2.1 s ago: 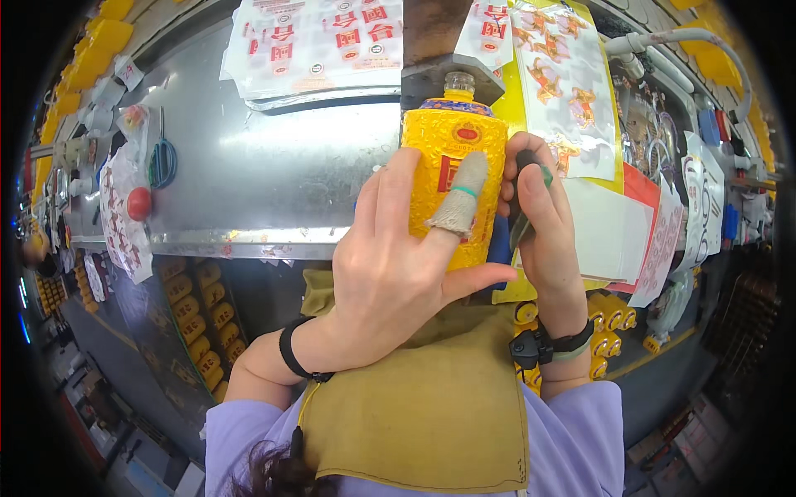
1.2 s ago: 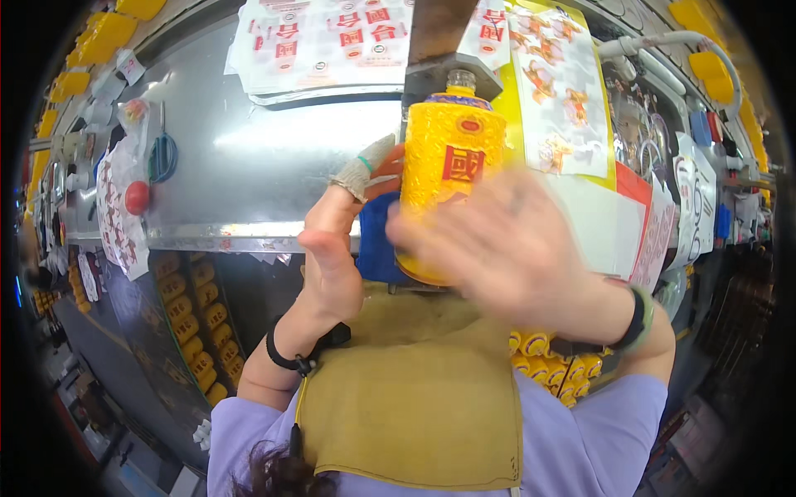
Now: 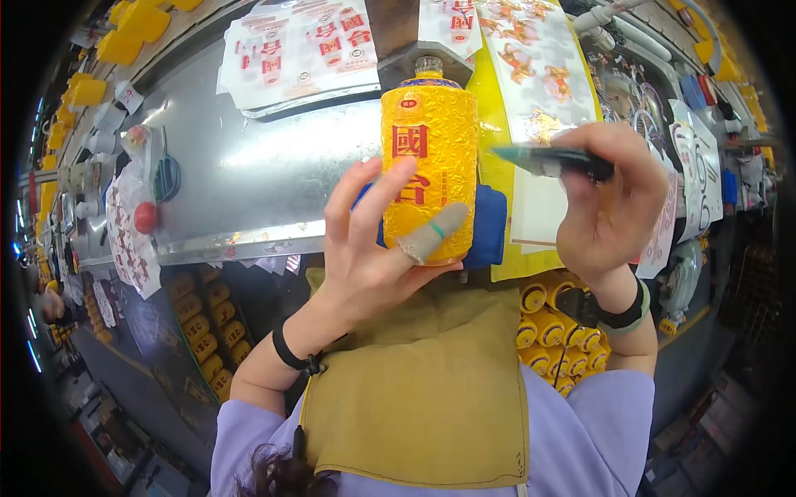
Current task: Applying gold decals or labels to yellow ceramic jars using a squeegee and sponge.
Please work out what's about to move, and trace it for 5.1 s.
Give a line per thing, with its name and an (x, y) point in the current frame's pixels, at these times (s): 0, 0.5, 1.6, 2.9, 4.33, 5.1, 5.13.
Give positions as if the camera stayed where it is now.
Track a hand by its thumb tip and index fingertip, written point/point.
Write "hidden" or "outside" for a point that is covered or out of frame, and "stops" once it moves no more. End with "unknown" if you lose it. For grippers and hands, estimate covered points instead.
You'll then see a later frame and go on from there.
black squeegee with green edge: (553, 162) (502, 157) (501, 151) (564, 142) (546, 82) (426, 126) (415, 177)
left hand: (445, 253)/(448, 210) (444, 243)/(372, 138) (456, 278)/(378, 138) (477, 253)/(440, 129) (471, 253)/(443, 166) (289, 255)/(348, 139) (286, 251)/(344, 139)
right hand: (554, 166)/(580, 133) (445, 173)/(473, 133) (466, 177)/(482, 114) (569, 143)/(586, 119) (545, 90)/(554, 65) (431, 190)/(425, 174) (421, 235)/(417, 223)

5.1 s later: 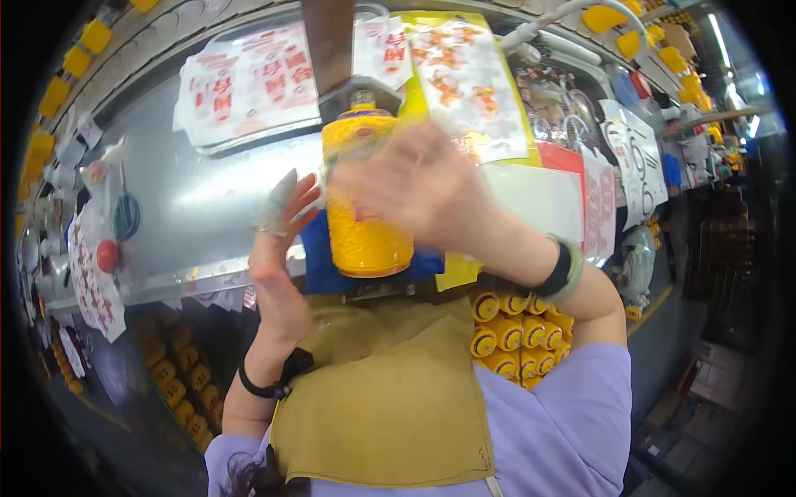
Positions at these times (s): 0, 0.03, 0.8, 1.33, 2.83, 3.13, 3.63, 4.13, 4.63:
black squeegee with green edge: (361, 152) (354, 198) hidden hidden (446, 254) (459, 249) (449, 249) (440, 236) (440, 235)
left hand: (249, 272)/(294, 169) (246, 268)/(290, 170) (252, 245)/(294, 170) (259, 237)/(299, 168) (370, 246)/(323, 169) (358, 244)/(330, 162) (381, 260)/(332, 183) (384, 260)/(326, 182) (385, 264)/(334, 183)
right hand: (369, 208)/(362, 194) (364, 250)/(359, 239) (598, 168)/(603, 169) (605, 163)/(607, 161) (405, 239)/(419, 246) (413, 243)/(429, 230) (401, 242)/(422, 228) (384, 226)/(416, 213) (385, 223)/(416, 214)

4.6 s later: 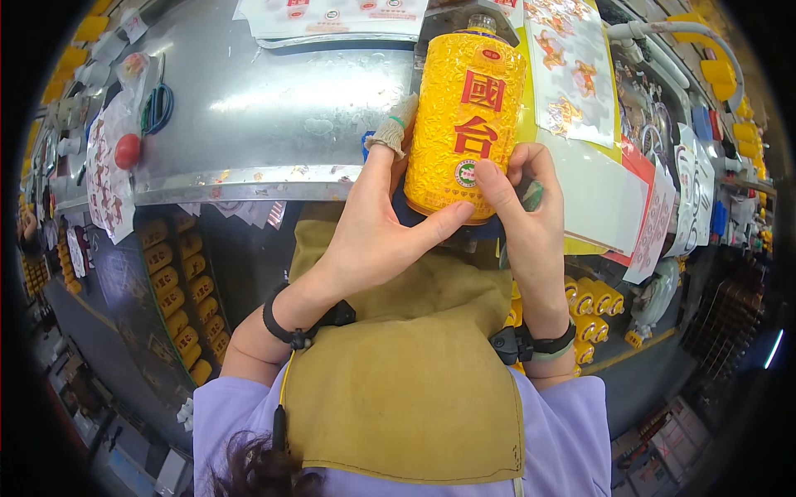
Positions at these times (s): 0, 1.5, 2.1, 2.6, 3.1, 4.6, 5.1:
black squeegee with green edge: (531, 198) (536, 198) (535, 198) (556, 146) (446, 294) (518, 224) (524, 221)
small round green and white decal: (468, 173) (467, 175) (468, 175) (468, 174) (459, 172) (487, 175) (483, 174)
right hand: (476, 166)/(508, 167) (481, 169)/(511, 165) (478, 173)/(510, 165) (561, 156)/(570, 110) (466, 296)/(452, 289) (538, 211)/(543, 187) (543, 209)/(548, 189)

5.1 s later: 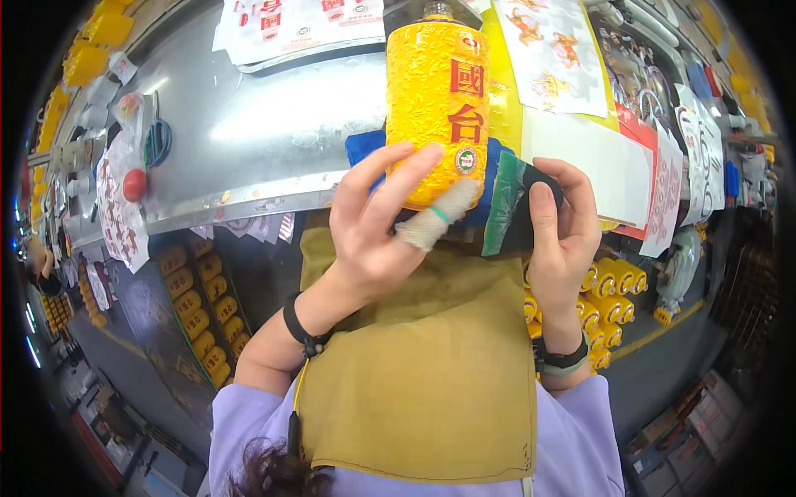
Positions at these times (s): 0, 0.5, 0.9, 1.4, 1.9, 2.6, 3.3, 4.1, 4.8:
black squeegee with green edge: (516, 203) (505, 218) (467, 229) (514, 227) (512, 208) (534, 202) (532, 193) (532, 192) (500, 218)
small round green and white decal: (465, 160) (465, 161) (466, 160) (467, 159) (471, 161) (470, 160) (428, 160) stops
left hand: (445, 210)/(460, 183) (430, 184)/(382, 98) (357, 197)/(380, 106) (435, 211)/(392, 122) (450, 195)/(390, 105) (447, 200)/(377, 106) (415, 195)/(414, 175) (417, 194)/(378, 113) (436, 183)/(393, 95)
right hand: (534, 188)/(537, 166) (510, 199)/(522, 175) (463, 208)/(481, 191) (527, 206)/(536, 187) (525, 187)/(526, 162) (489, 197)/(514, 170) (490, 176)/(493, 178) (487, 177)/(490, 180) (505, 194)/(514, 182)

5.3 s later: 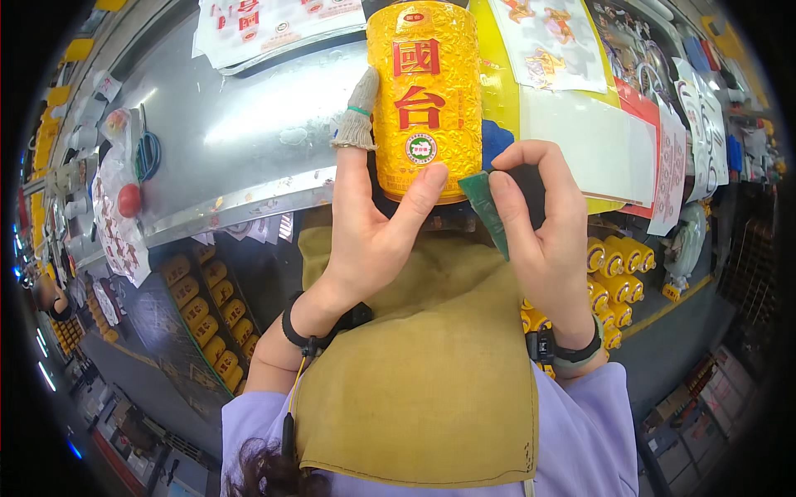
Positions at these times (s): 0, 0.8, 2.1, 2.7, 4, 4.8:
black squeegee with green edge: (495, 206) (503, 176) (507, 177) (520, 179) (478, 163) (496, 139)
small round green and white decal: (420, 149) (442, 147) (473, 144) (457, 145) (435, 142) hidden
left hand: (428, 169)/(378, 82) (445, 202)/(370, 92) (439, 203)/(385, 128) (413, 185)/(423, 172) (411, 182)/(380, 134) (428, 187)/(377, 118)
right hand: (501, 180)/(507, 167) (472, 168)/(491, 157) (456, 174)/(488, 155) (535, 146)/(524, 126) (485, 228)/(470, 206) (497, 206)/(480, 177)

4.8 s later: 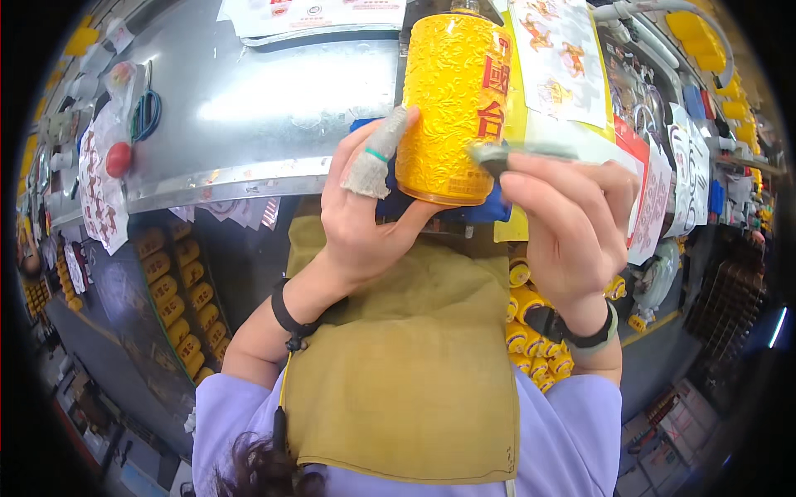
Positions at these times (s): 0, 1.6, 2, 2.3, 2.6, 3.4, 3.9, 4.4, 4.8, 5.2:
black squeegee with green edge: (516, 154) (504, 71) outside (446, 123) (409, 251) (538, 183) (536, 172) (452, 242) (487, 201) (513, 76)
small round green and white decal: hidden (433, 153) (455, 155) (462, 155) (463, 150) (456, 149) (429, 146) (481, 152) (490, 155) (474, 152)
left hand: (438, 189)/(408, 115) (452, 197)/(465, 144) (426, 184)/(374, 95) (436, 181)/(389, 102) (436, 184)/(390, 99) (442, 189)/(483, 178) (428, 180)/(464, 167) (419, 180)/(408, 111) (442, 189)/(421, 113) (431, 187)/(394, 110)
right hand: (506, 215)/(498, 185) (526, 99)/(529, 69) (488, 16)/outside (461, 236)/(440, 213) (463, 268)/(434, 252) (557, 164)/(562, 148) (539, 172)/(559, 144) (480, 268)/(462, 247) (494, 247)/(482, 221) (536, 103)/(533, 81)

